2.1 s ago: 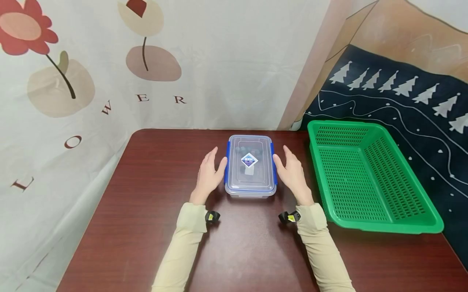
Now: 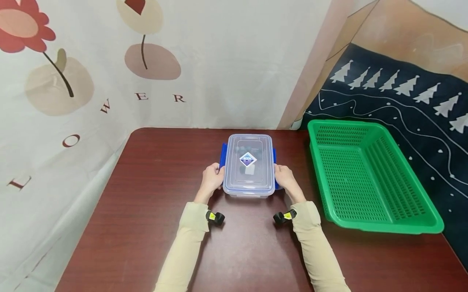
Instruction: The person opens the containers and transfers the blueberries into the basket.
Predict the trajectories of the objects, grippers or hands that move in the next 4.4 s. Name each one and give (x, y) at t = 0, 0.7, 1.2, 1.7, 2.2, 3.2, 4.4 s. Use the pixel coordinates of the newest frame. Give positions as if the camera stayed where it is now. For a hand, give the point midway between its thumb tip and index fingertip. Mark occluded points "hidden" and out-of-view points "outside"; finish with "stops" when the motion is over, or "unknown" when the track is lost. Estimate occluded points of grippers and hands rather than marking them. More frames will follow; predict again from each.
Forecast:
clear plastic lid with diamond label: (249, 163) (250, 164) (250, 160) (238, 156) (194, 167) (185, 189) (184, 189)
left hand: (217, 171) (222, 166) (222, 162) (208, 158) (162, 171) (155, 192) (191, 163)
right hand: (267, 167) (268, 167) (266, 165) (257, 160) (213, 170) (196, 200) (225, 152)

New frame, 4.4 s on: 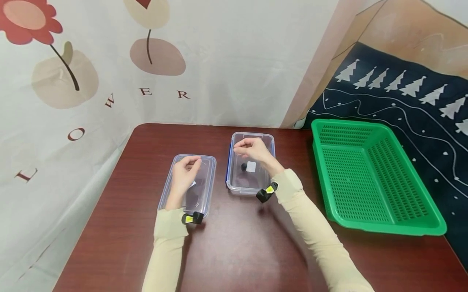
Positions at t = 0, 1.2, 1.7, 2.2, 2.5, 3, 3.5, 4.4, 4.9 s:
blueberry: (244, 166) (244, 166) (243, 168) (244, 169) (247, 153) (270, 139) (301, 135) (335, 146) hidden
left hand: (193, 160) (224, 161) stops
right hand: (228, 150) (237, 156) (238, 163) (237, 164) (241, 152) (264, 137) (296, 133) (329, 143) (329, 140)

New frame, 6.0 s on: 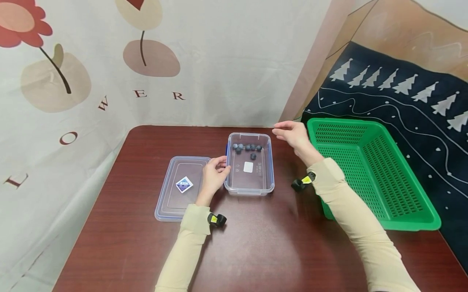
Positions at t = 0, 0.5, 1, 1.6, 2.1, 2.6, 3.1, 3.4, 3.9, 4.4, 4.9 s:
blueberry: (253, 157) (253, 157) (253, 157) (247, 161) (242, 165) (238, 170) (233, 174) (233, 174) (234, 178) (240, 161) (263, 143)
right hand: (268, 128) (248, 138) (243, 148) (243, 151) (238, 158) (231, 168) (232, 167) (229, 173) (227, 177) (233, 162) (259, 143)

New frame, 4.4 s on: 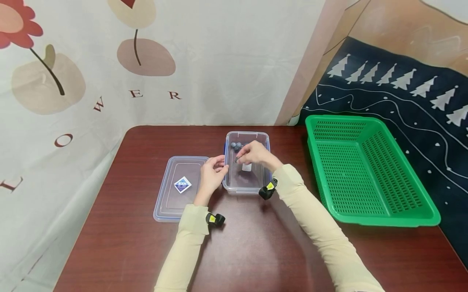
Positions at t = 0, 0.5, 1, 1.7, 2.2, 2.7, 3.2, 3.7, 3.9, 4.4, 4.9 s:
blueberry: (238, 161) (261, 141) (303, 131) (329, 138) hidden hidden hidden hidden hidden hidden hidden
right hand: (231, 161) (257, 142) (300, 131) (323, 137) (323, 132) (298, 118) (263, 121) (237, 130) (232, 136) (226, 142) (228, 148)

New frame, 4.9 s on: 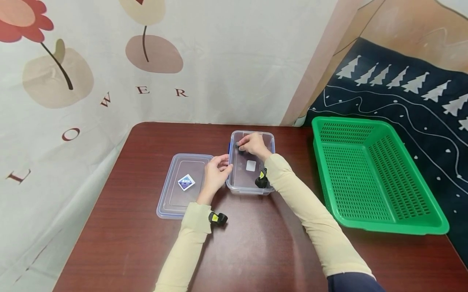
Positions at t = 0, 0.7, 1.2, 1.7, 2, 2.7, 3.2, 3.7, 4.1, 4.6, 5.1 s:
blueberry: (241, 150) (240, 153) (246, 138) (279, 124) (300, 122) (340, 135) (343, 141) hidden hidden hidden hidden
right hand: (233, 147) (232, 152) (240, 136) (273, 122) (297, 120) (333, 132) (336, 137) (327, 121) (294, 114) (262, 119) (238, 133)

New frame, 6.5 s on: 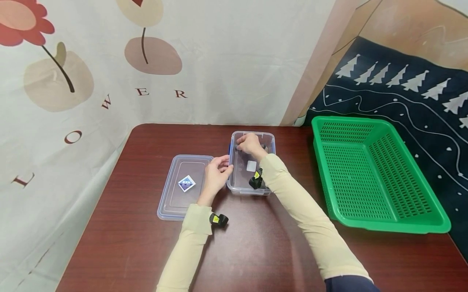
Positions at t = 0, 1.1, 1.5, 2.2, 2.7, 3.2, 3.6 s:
blueberry: (238, 147) (240, 149) (249, 138) (280, 125) (316, 125) (342, 135) (343, 142)
right hand: (230, 146) (232, 149) (242, 137) (275, 125) (311, 125) (334, 135) (336, 141)

